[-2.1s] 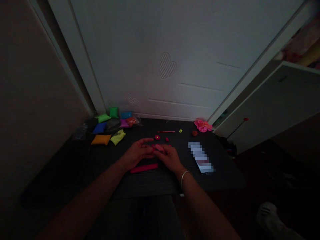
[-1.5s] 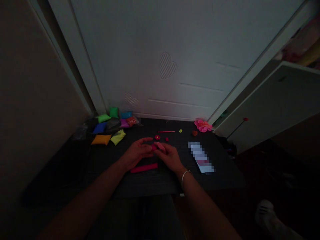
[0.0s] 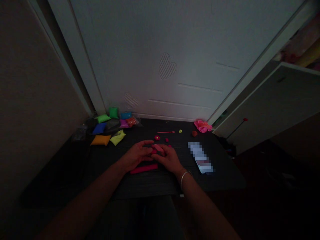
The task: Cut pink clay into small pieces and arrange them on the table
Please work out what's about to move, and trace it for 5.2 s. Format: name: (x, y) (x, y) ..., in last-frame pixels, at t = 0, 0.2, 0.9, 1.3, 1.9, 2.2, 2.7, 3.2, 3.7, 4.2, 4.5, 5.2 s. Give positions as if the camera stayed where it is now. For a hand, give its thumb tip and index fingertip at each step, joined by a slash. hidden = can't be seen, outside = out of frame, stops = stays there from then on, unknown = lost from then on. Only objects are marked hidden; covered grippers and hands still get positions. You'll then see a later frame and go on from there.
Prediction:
pink plastic clay knife: (159, 148) (159, 149) (160, 146) (159, 147) (159, 147) (157, 149) (158, 149) (166, 142) (181, 138) (179, 138) (178, 138) (152, 148)
small pink clay piece: (154, 151) (153, 152) (153, 149) (153, 148) (153, 149) (152, 148) (152, 147) (151, 145) (145, 142) (146, 146) stops
left hand: (153, 151)/(153, 142) (153, 152)/(153, 143) (152, 148)/(154, 144) (155, 152)/(156, 151) (152, 146)/(156, 151) (155, 152)/(157, 153) (154, 152)/(155, 147) (150, 145)/(151, 142) (146, 145)/(146, 140) (146, 149)/(147, 144) (148, 147)/(148, 143) (146, 148)/(146, 146)
right hand: (153, 156)/(153, 151) (152, 155)/(154, 154) (155, 152)/(154, 146) (153, 153)/(153, 149) (154, 153)/(153, 149) (151, 157)/(151, 153) (152, 156)/(153, 153) (158, 148)/(159, 141) (173, 139)/(172, 138) (171, 140)/(171, 138) (171, 140)/(170, 137) (157, 152)/(155, 151)

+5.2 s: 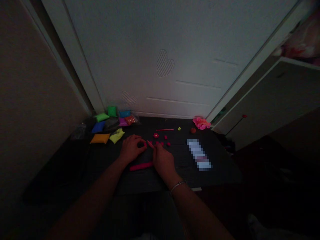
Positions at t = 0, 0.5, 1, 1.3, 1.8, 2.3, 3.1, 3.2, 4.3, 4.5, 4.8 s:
pink plastic clay knife: (151, 145) (151, 144) (148, 148) (147, 147) (149, 146) (150, 133) (154, 133) (157, 134) (161, 164) (159, 166) (157, 165)
long pink clay roll: (142, 166) (142, 166) (142, 166) (142, 166) (142, 166) (142, 166) (142, 166) (142, 166) (152, 164) stops
left hand: (145, 146)/(145, 143) (145, 147)/(145, 144) (144, 147)/(144, 145) (144, 147)/(144, 146) (145, 147)/(143, 145) (147, 146)/(146, 142) (148, 146)/(149, 141) (148, 146)/(148, 141) (151, 168)/(154, 162) (152, 169)/(155, 162) (149, 171)/(157, 165)
right hand: (156, 150)/(154, 148) (156, 150)/(155, 151) (152, 152)/(152, 153) (150, 152)/(149, 154) (154, 150)/(154, 150) (152, 142)/(150, 140) (154, 144)/(155, 140) (159, 142)/(157, 140) (166, 174)/(164, 174) (164, 175)/(162, 176) (162, 175)/(161, 177)

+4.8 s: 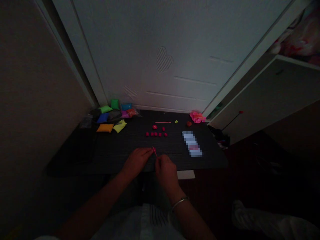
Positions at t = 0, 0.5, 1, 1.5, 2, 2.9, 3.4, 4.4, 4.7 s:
pink plastic clay knife: (155, 152) (155, 153) (155, 153) (155, 154) (155, 153) (155, 151) (163, 142) (158, 158) (158, 159)
long pink clay roll: (150, 151) (152, 150) (151, 150) hidden hidden hidden (147, 148) (138, 155) (138, 155)
small pink clay piece: hidden hidden hidden (155, 149) (155, 149) (155, 149) (155, 149) (154, 167) (153, 172)
left hand: (148, 157)/(155, 152) (146, 157)/(154, 151) (147, 156)/(154, 151) (149, 155)/(156, 150) (149, 154)/(155, 150) (149, 155)/(155, 151) (146, 151)/(148, 148) (154, 172)/(157, 173) (153, 176)/(157, 176)
right hand: (159, 160)/(158, 162) (159, 160)/(157, 162) (158, 160)/(157, 162) (157, 159)/(156, 160) (157, 158)/(156, 158) (156, 154)/(155, 154) (167, 151)/(163, 144) (151, 178)/(150, 166) (151, 178)/(150, 171)

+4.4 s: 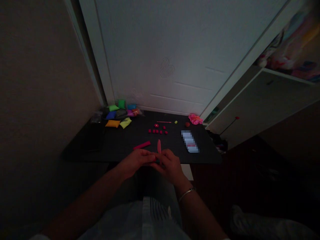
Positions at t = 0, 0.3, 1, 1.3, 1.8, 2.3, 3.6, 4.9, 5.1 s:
pink plastic clay knife: (159, 148) (159, 149) (159, 151) (160, 152) (159, 153) (160, 151) (157, 154) stops
small pink clay piece: (155, 156) (155, 160) (155, 162) (156, 163) (154, 164) (153, 164) (153, 167) stops
left hand: (156, 157)/(158, 160) (155, 161)/(158, 163) (156, 163)/(157, 166) (156, 164)/(158, 166) (152, 165)/(158, 165) (151, 164)/(157, 164) (153, 167)/(157, 169) stops
right hand: (153, 164)/(152, 155) (153, 164)/(152, 159) (153, 166)/(152, 158) (153, 166)/(152, 158) (151, 171)/(151, 159) (151, 171)/(153, 156) (151, 171)/(150, 165) (153, 171)/(151, 166) (152, 173)/(151, 163)

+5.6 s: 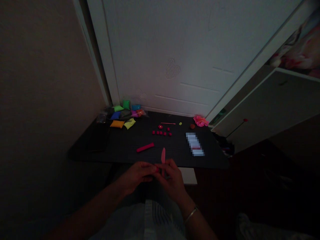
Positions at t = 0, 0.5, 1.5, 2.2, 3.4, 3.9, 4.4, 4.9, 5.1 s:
pink plastic clay knife: (163, 157) (170, 151) (185, 129) (167, 152) (164, 151) stops
long pink clay roll: (146, 147) (146, 147) (151, 147) (160, 149) (160, 147) hidden hidden hidden hidden
small pink clay piece: (158, 169) (162, 160) (175, 131) stops
left hand: (157, 168)/(158, 171) (155, 161)/(156, 160) (151, 149)/(153, 145) (157, 153)/(161, 147) stops
right hand: (155, 174)/(154, 166) (164, 162)/(163, 159) (182, 134)/(180, 131) (171, 160)/(168, 157) (166, 158)/(166, 160) (165, 160)/(164, 162) (164, 159)/(164, 159) stops

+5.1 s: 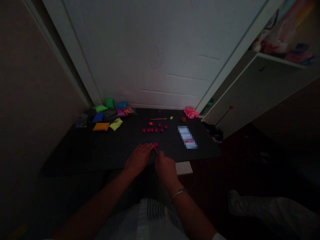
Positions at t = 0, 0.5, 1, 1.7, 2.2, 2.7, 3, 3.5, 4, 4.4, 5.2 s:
pink plastic clay knife: (155, 150) (155, 150) (156, 151) (160, 136) (160, 139) (157, 144) (155, 146) (155, 148) (154, 149) (157, 146) (158, 143)
long pink clay roll: hidden hidden hidden (148, 148) (143, 153) stops
small pink clay piece: (156, 145) (156, 145) (156, 145) (155, 145) (154, 154) (155, 161) (155, 164) (154, 165) (154, 166) (152, 162) (149, 157)
left hand: (149, 153)/(155, 146) (148, 152)/(152, 146) (147, 151)/(151, 146) (147, 150)/(149, 147) (155, 151)/(157, 155) (154, 157)/(156, 160) (152, 157)/(156, 162) (152, 163)/(156, 166) (153, 164)/(157, 165) (150, 156)/(154, 161) (150, 153)/(152, 156)
right hand: (158, 156)/(158, 157) (159, 157)/(159, 159) (159, 159)/(159, 161) (154, 146)/(155, 143) (154, 159)/(153, 147) (152, 165)/(150, 156) (151, 168)/(149, 160) (152, 168)/(150, 159) (151, 168)/(149, 160) (152, 165)/(152, 158) (151, 165)/(152, 150)

